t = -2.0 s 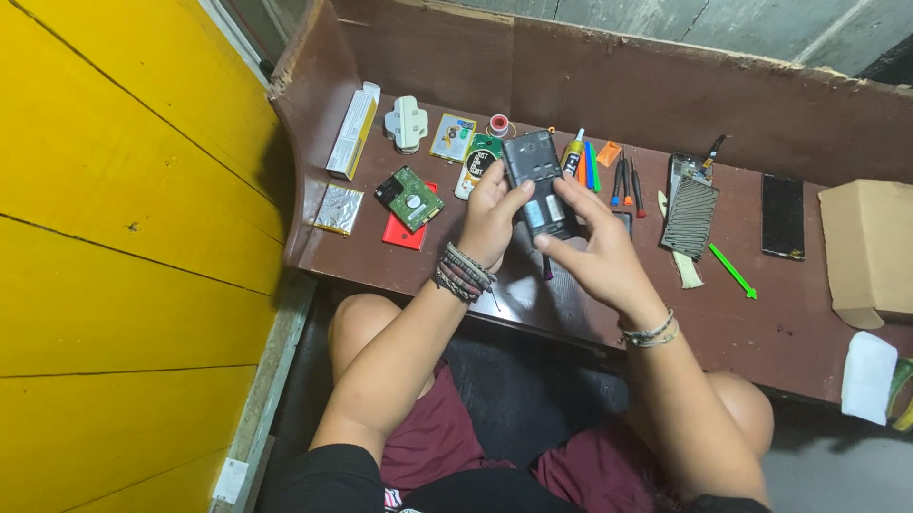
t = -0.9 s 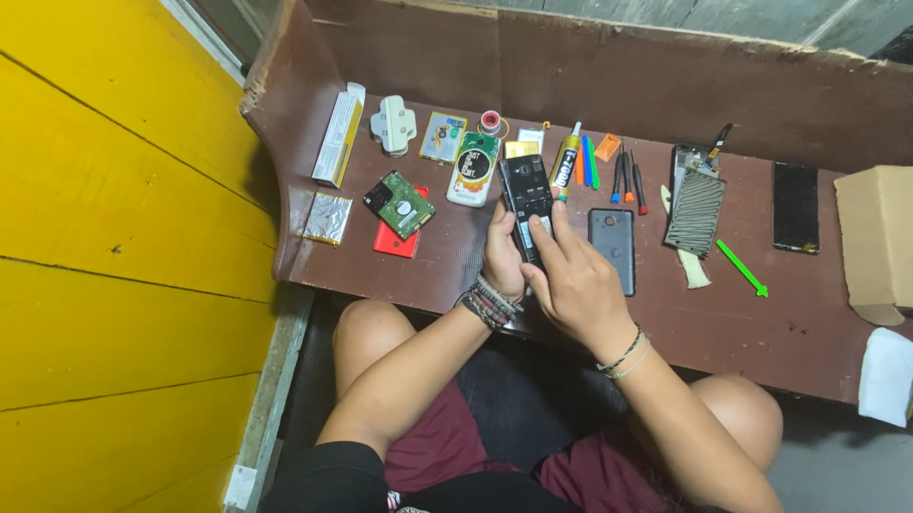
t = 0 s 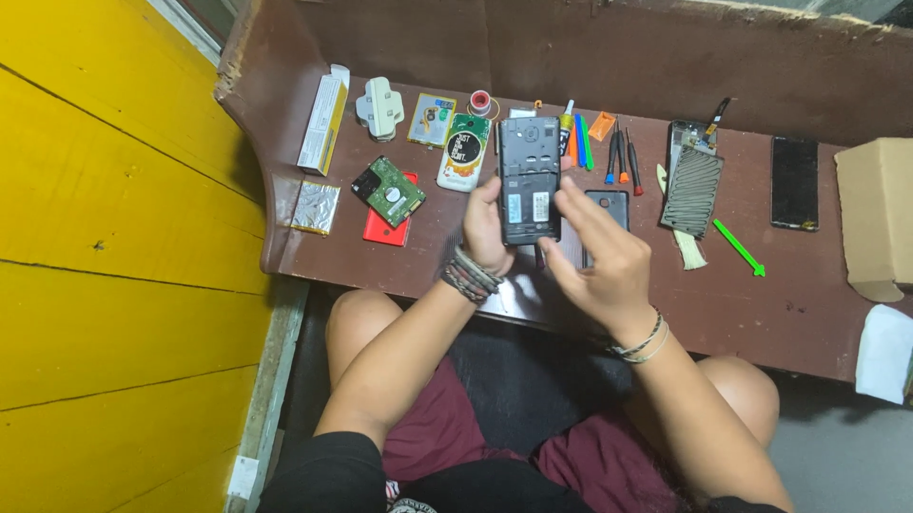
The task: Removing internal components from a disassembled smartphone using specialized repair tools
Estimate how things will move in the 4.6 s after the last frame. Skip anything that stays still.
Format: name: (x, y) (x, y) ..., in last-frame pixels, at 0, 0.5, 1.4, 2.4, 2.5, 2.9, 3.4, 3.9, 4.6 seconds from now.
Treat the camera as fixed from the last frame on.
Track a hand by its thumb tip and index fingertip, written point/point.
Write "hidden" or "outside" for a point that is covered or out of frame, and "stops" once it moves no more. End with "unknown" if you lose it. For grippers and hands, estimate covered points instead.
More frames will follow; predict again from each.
black smartphone with back cover off: (529, 180) (525, 174) (506, 160) (530, 184) (532, 183) (540, 185) (552, 186) (548, 191) (540, 195)
black precision screwdriver: (539, 256) (539, 256) (536, 231) (586, 213) (584, 212) (591, 212) (592, 212) (600, 205) (601, 194)
left hand: (494, 180)/(515, 159) (491, 172)/(517, 159) (475, 155)/(500, 126) (527, 178)/(536, 171) (527, 178)/(536, 172) (538, 185)/(548, 178) (548, 195)/(561, 180) (545, 192)/(553, 176) (539, 190)/(546, 178)
right hand: (546, 236)/(554, 193) (554, 235)/(560, 191) (532, 242)/(546, 228) (590, 230)/(569, 194) (590, 227)/(569, 194) (600, 226)/(578, 200) (603, 213)/(584, 218) (601, 213)/(613, 191) (613, 194)/(605, 184)

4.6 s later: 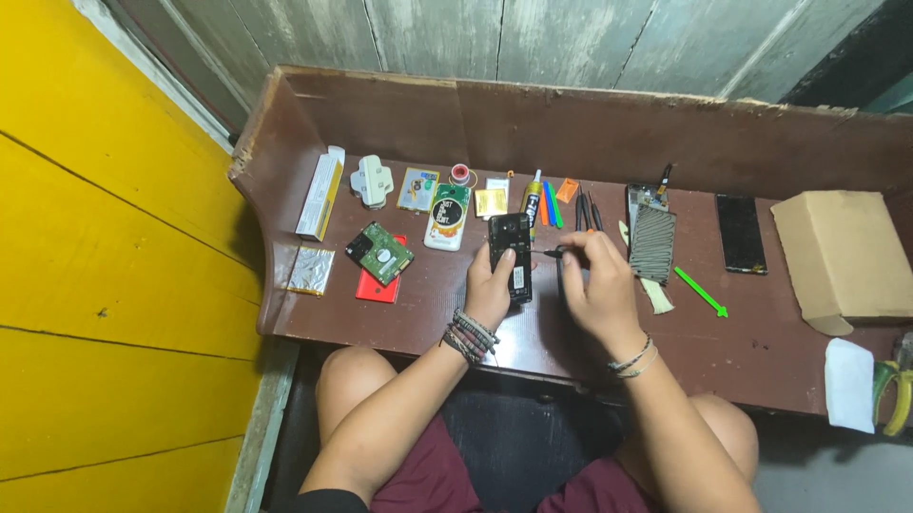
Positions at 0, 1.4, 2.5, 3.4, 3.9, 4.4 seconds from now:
black smartphone with back cover off: (511, 256) (508, 252) (501, 243) (502, 241) (502, 240) (513, 240)
left hand: (509, 252)/(515, 242) (503, 242)/(511, 239) (497, 235)/(504, 225) (480, 234)/(490, 214) (484, 233)/(490, 211) (504, 241)/(514, 220)
right hand: (569, 254)/(561, 246) (570, 258)/(564, 250) (570, 257)/(561, 254) (569, 258)/(559, 255) (564, 258)/(554, 255) (586, 241)/(571, 234)

